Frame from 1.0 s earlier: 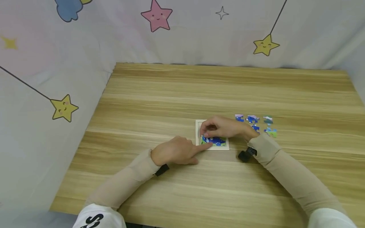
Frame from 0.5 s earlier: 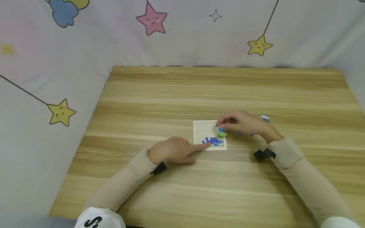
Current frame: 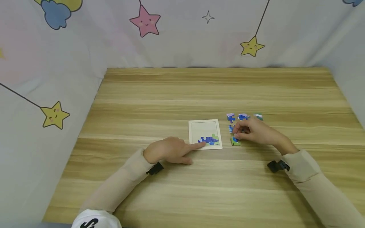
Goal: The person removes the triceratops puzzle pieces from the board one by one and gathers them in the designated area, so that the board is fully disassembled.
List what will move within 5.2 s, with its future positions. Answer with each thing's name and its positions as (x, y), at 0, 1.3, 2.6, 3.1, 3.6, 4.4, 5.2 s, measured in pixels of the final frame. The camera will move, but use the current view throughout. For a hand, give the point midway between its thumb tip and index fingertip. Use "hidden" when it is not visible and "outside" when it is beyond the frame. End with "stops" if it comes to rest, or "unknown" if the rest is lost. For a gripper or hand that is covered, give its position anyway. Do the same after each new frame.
dark blue edge puzzle piece: (206, 140) (206, 140) (221, 160) (220, 160) (227, 155) (252, 146) (255, 147)
left hand: (195, 153) (191, 141) (190, 144) (191, 144) (202, 144) (199, 146) (199, 146)
right hand: (231, 136) (204, 141) (207, 139) (216, 157) (226, 153) (249, 147) (253, 144)

